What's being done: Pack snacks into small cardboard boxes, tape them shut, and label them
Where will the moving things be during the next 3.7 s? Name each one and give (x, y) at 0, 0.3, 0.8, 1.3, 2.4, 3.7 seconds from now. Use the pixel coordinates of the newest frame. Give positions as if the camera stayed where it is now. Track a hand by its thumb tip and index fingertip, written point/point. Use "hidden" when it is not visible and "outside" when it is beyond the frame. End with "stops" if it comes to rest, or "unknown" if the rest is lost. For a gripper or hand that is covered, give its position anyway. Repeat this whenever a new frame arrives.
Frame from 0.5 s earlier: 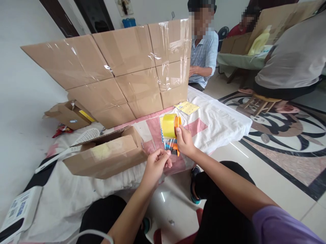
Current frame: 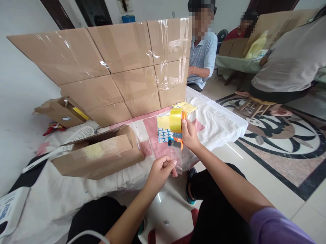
tape dispenser with yellow roll: (177, 126) (181, 126) (178, 136) (180, 132) (178, 133) (188, 130)
strip of clear tape: (175, 156) (175, 155) (174, 161) (178, 159) (182, 160) (177, 161)
left hand: (178, 160)/(173, 168) (176, 158)/(172, 167) (173, 156)/(172, 162) (177, 163)/(175, 171) (180, 168)/(180, 175) (182, 173)/(179, 164)
right hand: (183, 119)/(182, 129) (188, 121)/(185, 129) (186, 118)/(182, 130) (186, 118)/(180, 124) (181, 123)/(178, 124) (186, 125)/(184, 120)

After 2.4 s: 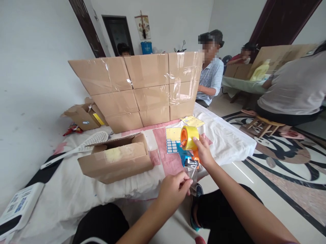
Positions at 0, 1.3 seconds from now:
tape dispenser with yellow roll: (190, 145) (200, 143)
left hand: (190, 181)/(190, 188) (193, 186)/(188, 177)
right hand: (193, 137)/(189, 137) (198, 138)/(195, 134)

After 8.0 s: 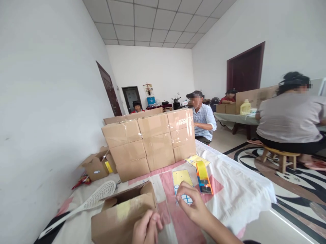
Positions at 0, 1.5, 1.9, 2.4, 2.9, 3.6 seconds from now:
strip of clear tape: (168, 205) (125, 204) (121, 206) (127, 205) (130, 202) (135, 204)
left hand: (155, 212)/(159, 226) (130, 222)/(130, 203) (131, 221)/(131, 204) (131, 222)/(134, 201) (130, 224)/(141, 210) (138, 223)/(148, 206)
right hand: (177, 195)/(179, 203) (136, 194)/(138, 194) (133, 193)/(136, 196) (137, 194)/(140, 194) (144, 192)/(151, 176) (201, 180)/(204, 165)

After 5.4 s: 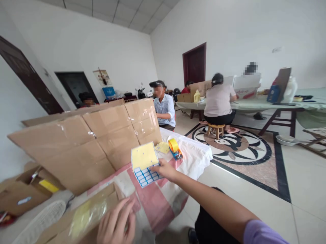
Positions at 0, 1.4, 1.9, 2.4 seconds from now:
small cardboard box with yellowish tape patch: (84, 220) (89, 215) stops
sheet of blue-bordered labels: (146, 164) (142, 191) (142, 187) (140, 191)
right hand: (146, 168)/(147, 167) (136, 204)/(136, 196) (139, 202)/(140, 194) (140, 199)/(139, 191)

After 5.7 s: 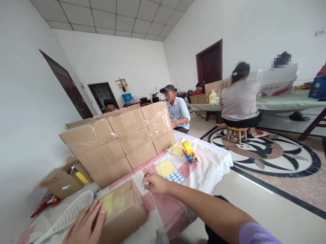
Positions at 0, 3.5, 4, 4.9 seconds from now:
small cardboard box with tabbed flaps: (60, 182) (60, 182) (49, 181) (127, 196)
small blue-bordered label sticker: (144, 187) (182, 134) stops
right hand: (145, 189)/(142, 188) (144, 136)/(144, 131) (41, 190)/(40, 179) (130, 173)/(132, 178)

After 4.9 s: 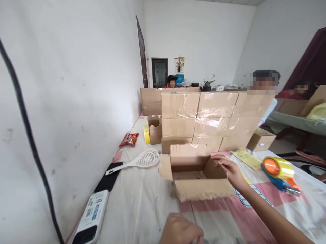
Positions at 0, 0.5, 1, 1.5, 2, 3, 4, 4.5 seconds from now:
small cardboard box with tabbed flaps: (196, 176) (196, 163) (195, 168) (210, 168) (230, 177) (222, 182) (219, 182) (249, 197)
red snack bag: (129, 140) (133, 137) (129, 134) (203, 162) (223, 172) (258, 192) stops
left hand: (194, 232)/(198, 236) (131, 131)/(132, 133) (129, 134)/(124, 136) (186, 160)/(187, 159) (200, 164)/(199, 162) (186, 163)/(184, 155) (182, 158)/(182, 155) (203, 179)/(203, 177)
right hand: (215, 161)/(215, 166) (218, 168)/(216, 158) (215, 167)/(213, 158) (227, 161)/(224, 155) (238, 163)/(229, 162) (226, 164)/(220, 154) (222, 165)/(220, 168) (243, 192)/(239, 190)

